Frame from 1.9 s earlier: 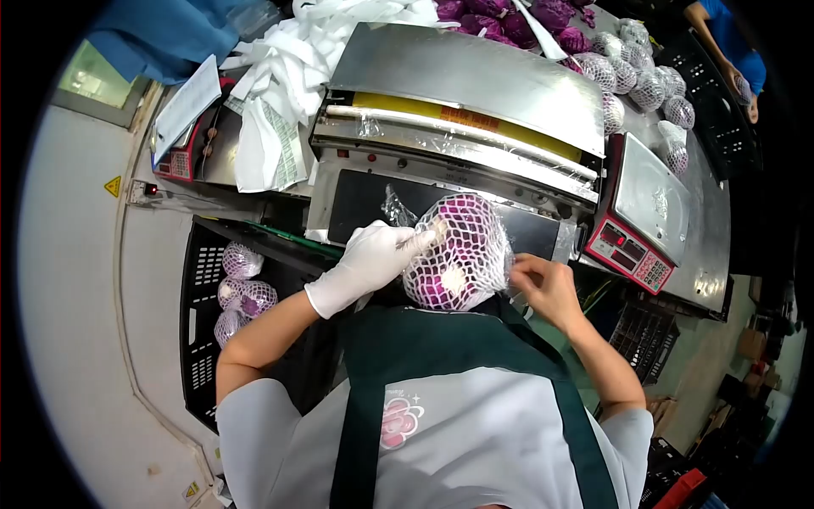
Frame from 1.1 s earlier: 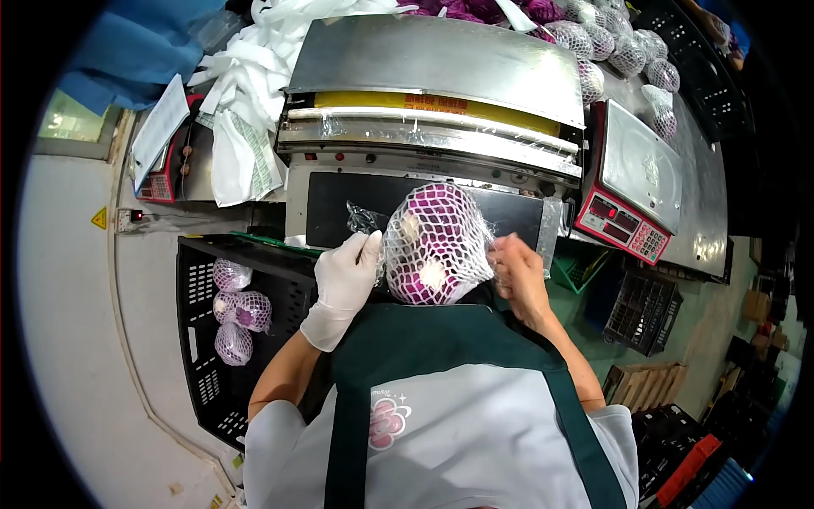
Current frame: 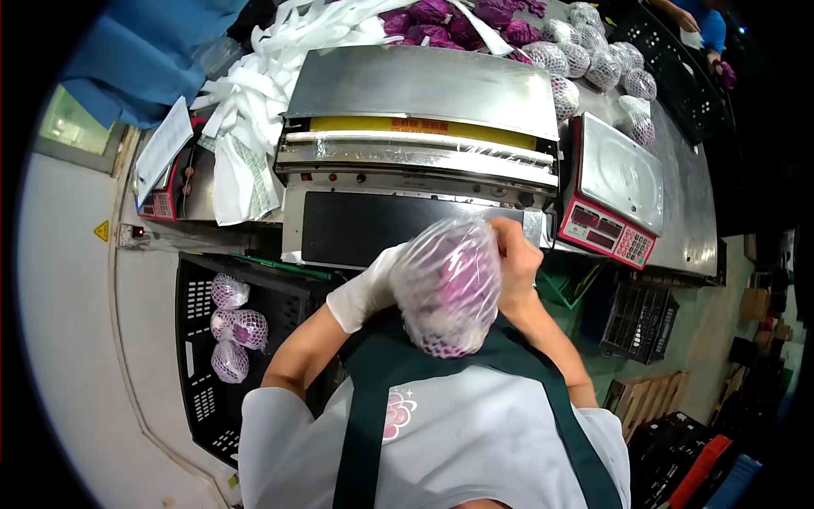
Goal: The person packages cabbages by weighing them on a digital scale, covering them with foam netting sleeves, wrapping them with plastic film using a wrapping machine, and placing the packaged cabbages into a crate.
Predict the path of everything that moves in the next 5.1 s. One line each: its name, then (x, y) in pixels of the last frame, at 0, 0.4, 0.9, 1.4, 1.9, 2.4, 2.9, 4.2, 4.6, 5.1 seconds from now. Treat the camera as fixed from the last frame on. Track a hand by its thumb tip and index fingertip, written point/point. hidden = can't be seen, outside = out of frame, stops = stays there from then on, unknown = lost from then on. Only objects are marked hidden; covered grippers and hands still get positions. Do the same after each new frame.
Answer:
netted, film-wrapped cabbage pack: (448, 285) (427, 316) (438, 342) (398, 287) (228, 384) (240, 399) (229, 357) hidden hidden hidden
medium red cabbage: hidden hidden hidden hidden hidden hidden (529, 6) (519, 0) (640, 114) (635, 167)
long white foam net sleeve: hidden hidden hidden hidden hidden hidden (477, 23) (477, 23) (479, 19) (578, 45)
left hand: (433, 252)/(451, 235) (444, 275)/(461, 271) (410, 258)/(454, 280) (292, 304)/(338, 270) (205, 412)/(205, 382) (220, 408)/(235, 396) (175, 331)/(171, 337) (440, 18)/(452, 6) (477, 18)/(482, 19) (599, 44)/(583, 45)
right hand: (479, 231)/(491, 228) (432, 209)/(447, 216) (416, 330)/(411, 309) (402, 328)/(387, 272) (278, 365)/(252, 340) (349, 284)/(352, 272) (536, 151)/(538, 128) (516, 17)/outside (662, 119)/(645, 110) (632, 157)/(651, 159)

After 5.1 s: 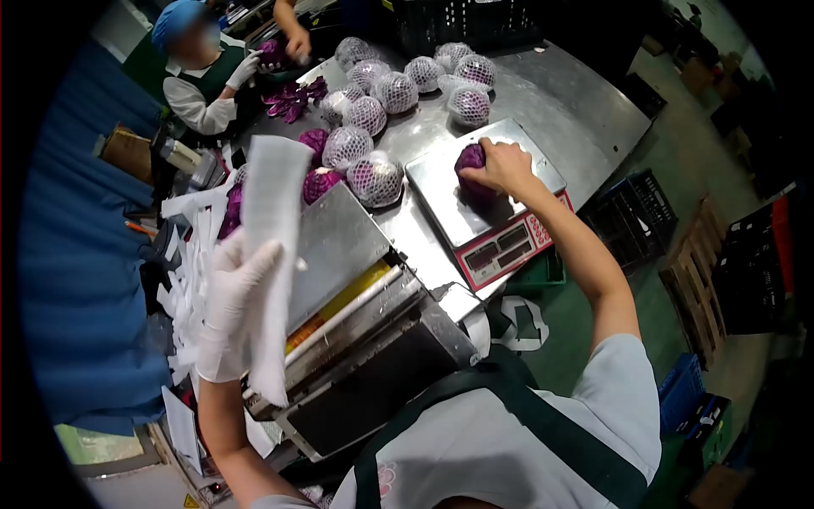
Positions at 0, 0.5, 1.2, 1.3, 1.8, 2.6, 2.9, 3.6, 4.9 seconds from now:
medium red cabbage: (478, 172) (497, 162) stops
small red cabbage: (281, 163) (281, 163) (281, 163) (281, 163) (281, 163) (281, 163) (281, 163) (281, 159) (375, 142)
long white foam net sleeve: (272, 255) (410, 342) (548, 248) (530, 247) (518, 234) (489, 246) (491, 249) (494, 236) (516, 250)
left hand: (276, 240)/(280, 236) (435, 330)/(429, 315) (469, 207)/(478, 198) (454, 185)/(465, 180) (419, 225)/(421, 223) (281, 213)/(291, 212) (256, 148)/(262, 159) (279, 157)/(268, 153) (364, 127)/(366, 135)
right hand: (464, 175)/(485, 148) (457, 286)/(444, 258) (563, 167)/(546, 174) (539, 183)/(522, 195) (516, 218)/(522, 226) (489, 228)/(492, 234) (492, 230)/(495, 234) (498, 230)/(500, 233) (515, 227)/(517, 231)

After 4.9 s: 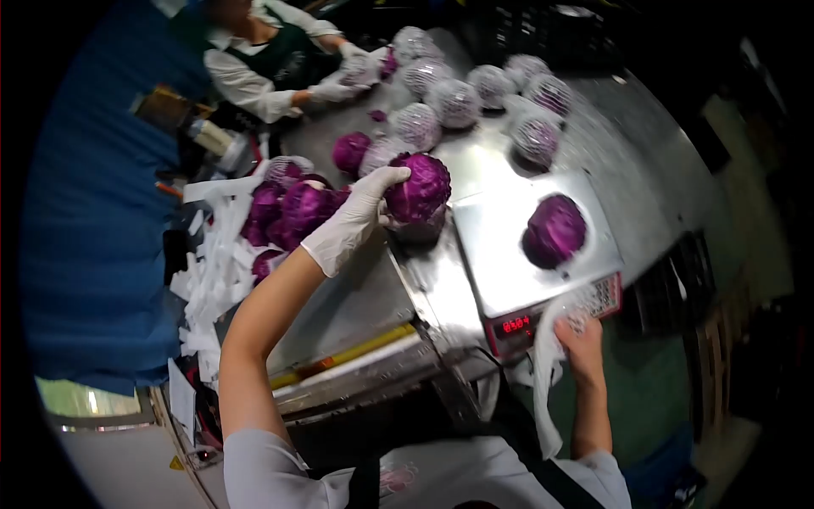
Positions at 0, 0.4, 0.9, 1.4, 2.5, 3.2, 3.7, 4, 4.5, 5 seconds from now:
medium red cabbage: (556, 229) (556, 229) (556, 229) (556, 229) (556, 229) (578, 234) (577, 254) (575, 250) (355, 301) (247, 309)
small red cabbage: (417, 187) (500, 235) (501, 245) (501, 245) (501, 245) (526, 255) (531, 281) (534, 276) (327, 360) (275, 344)
long white foam net sleeve: (548, 350) (604, 385) (626, 362) (529, 426) (527, 233) (552, 241) (557, 267) (558, 263) (337, 339) (256, 327)
left hand: (406, 169)/(409, 172) (514, 220)/(481, 220) (560, 347)/(546, 291) (430, 411)/(455, 382) (454, 218)/(460, 224) (504, 244)/(513, 219) (498, 253)/(473, 218) (538, 308)/(517, 245) (354, 386)/(300, 339) (241, 362)/(245, 340)
right hand: (556, 324)/(557, 326) (598, 349)/(589, 334) (577, 342)/(562, 336) (538, 405)/(525, 395) (574, 208)/(561, 209) (593, 200)/(557, 197) (597, 203)/(572, 161) (585, 281)/(580, 215) (362, 315)/(346, 242) (224, 291)/(239, 283)

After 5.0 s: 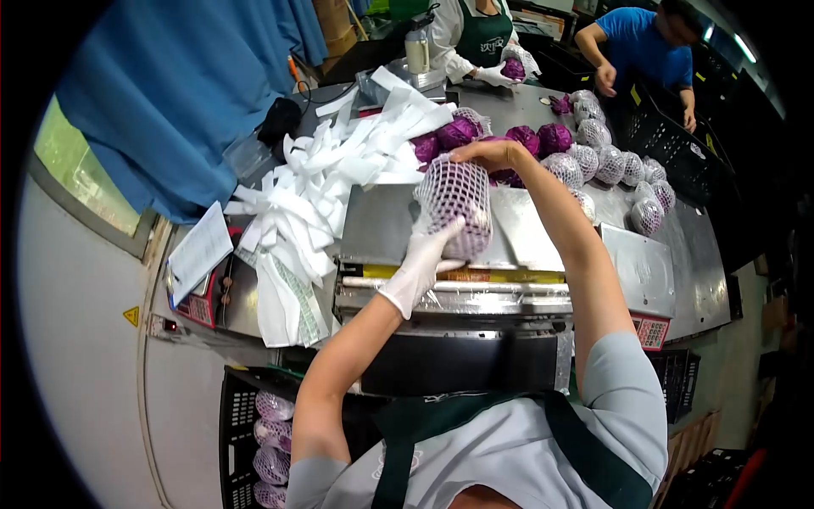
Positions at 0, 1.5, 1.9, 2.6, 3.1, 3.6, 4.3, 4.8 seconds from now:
medium red cabbage: (453, 188) (504, 178) (468, 187) (472, 223) (461, 188) (463, 185) (473, 419) (462, 377)
small red cabbage: (462, 233) (493, 217) (461, 236) (479, 265) (467, 235) (464, 235) (462, 350) (457, 421)
long white foam net sleeve: (455, 207) (497, 196) (464, 211) (474, 245) (463, 211) (463, 210) (472, 423) (460, 397)
clear plastic film sheet: hidden (506, 247) (522, 247) (522, 247) (472, 206) (463, 216) (471, 375) (469, 391)
left hand: (462, 219)/(448, 209) (326, 238)/(332, 222) (439, 217)/(423, 178) (468, 297)/(456, 253) (458, 150)/(438, 158) (456, 277)/(435, 187) (472, 430)/(457, 420) (421, 357)/(438, 399)
right hand: (450, 159)/(441, 167) (680, 234)/(674, 243) (499, 218)/(505, 177) (500, 287)/(517, 211) (487, 159)/(499, 194) (479, 273)/(491, 195) (503, 431)/(490, 421) (505, 362)/(485, 399)

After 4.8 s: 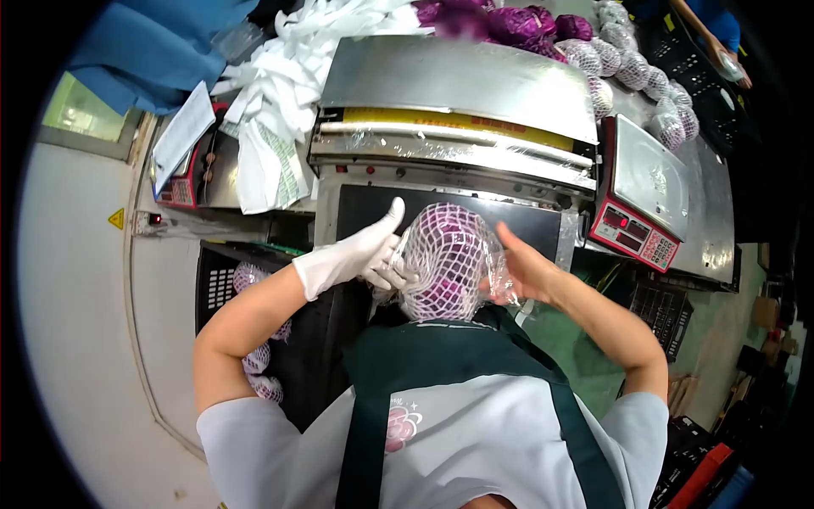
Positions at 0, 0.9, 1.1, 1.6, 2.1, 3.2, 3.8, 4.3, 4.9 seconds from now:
medium red cabbage: (449, 238) (488, 238) (482, 272) (478, 336) (467, 338) (273, 297) (289, 294) hidden hidden
small red cabbage: (440, 293) (475, 313) (468, 340) hidden hidden (310, 308) (315, 305) hidden hidden
long white foam net sleeve: (445, 262) (482, 269) (476, 299) (479, 335) (467, 338) (290, 302) (301, 299) hidden hidden
clear plastic film sheet: (458, 263) (483, 266) (476, 294) (494, 318) (503, 307) (299, 297) (302, 300) hidden hidden
left hand: (400, 201)/(419, 261) (430, 224)/(462, 221) (435, 259)/(462, 248) (474, 328)/(490, 324) (397, 302)/(440, 294) (248, 317)/(263, 291) (273, 294)/(296, 298) (241, 192)/(237, 187) outside/(483, 10)
right hand: (501, 221)/(474, 267) (475, 248)/(480, 223) (478, 259)/(498, 244) (418, 235)/(436, 253) (465, 324)/(463, 306) (310, 322)/(291, 294) (489, 222)/(484, 200) (547, 58)/(557, 17) (507, 35)/(514, 3)

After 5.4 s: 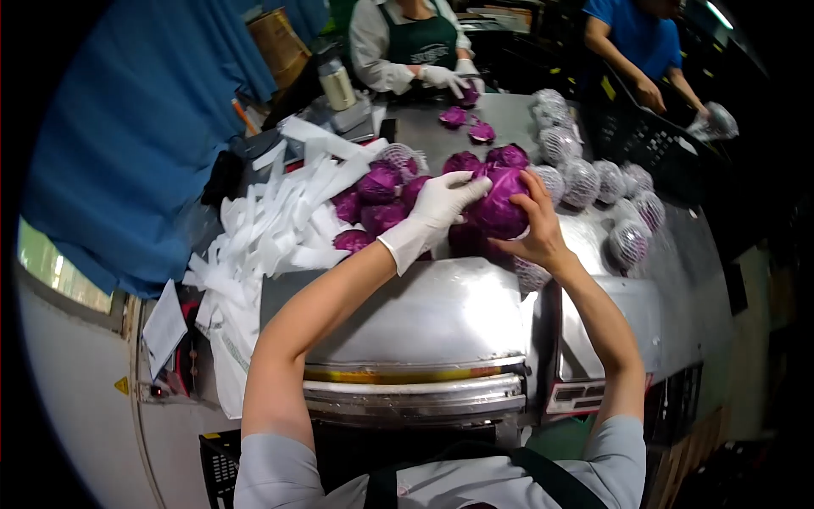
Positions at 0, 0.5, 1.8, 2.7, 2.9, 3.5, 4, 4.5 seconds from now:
large red cabbage: (499, 201) (640, 316) (632, 369) (636, 350) (628, 343) (615, 336) (624, 340) (637, 357)
short white foam net sleeve: hidden hidden (271, 229) (650, 322) (637, 337) (636, 342) (645, 354) (647, 367)
left hand: (485, 180)/(475, 180) (553, 358)/(578, 353) (256, 216)/(257, 190) (652, 305)/(641, 289) (644, 302)/(640, 307) (589, 277)/(579, 283) (588, 286)/(571, 288) (609, 308)/(599, 313)
right hand: (498, 234)/(515, 196) (624, 342)/(641, 324) (564, 422)/(579, 411) (633, 335)/(648, 330) (625, 331)/(652, 322) (629, 338)/(653, 320) (640, 348)/(651, 340) (647, 359)/(656, 344)

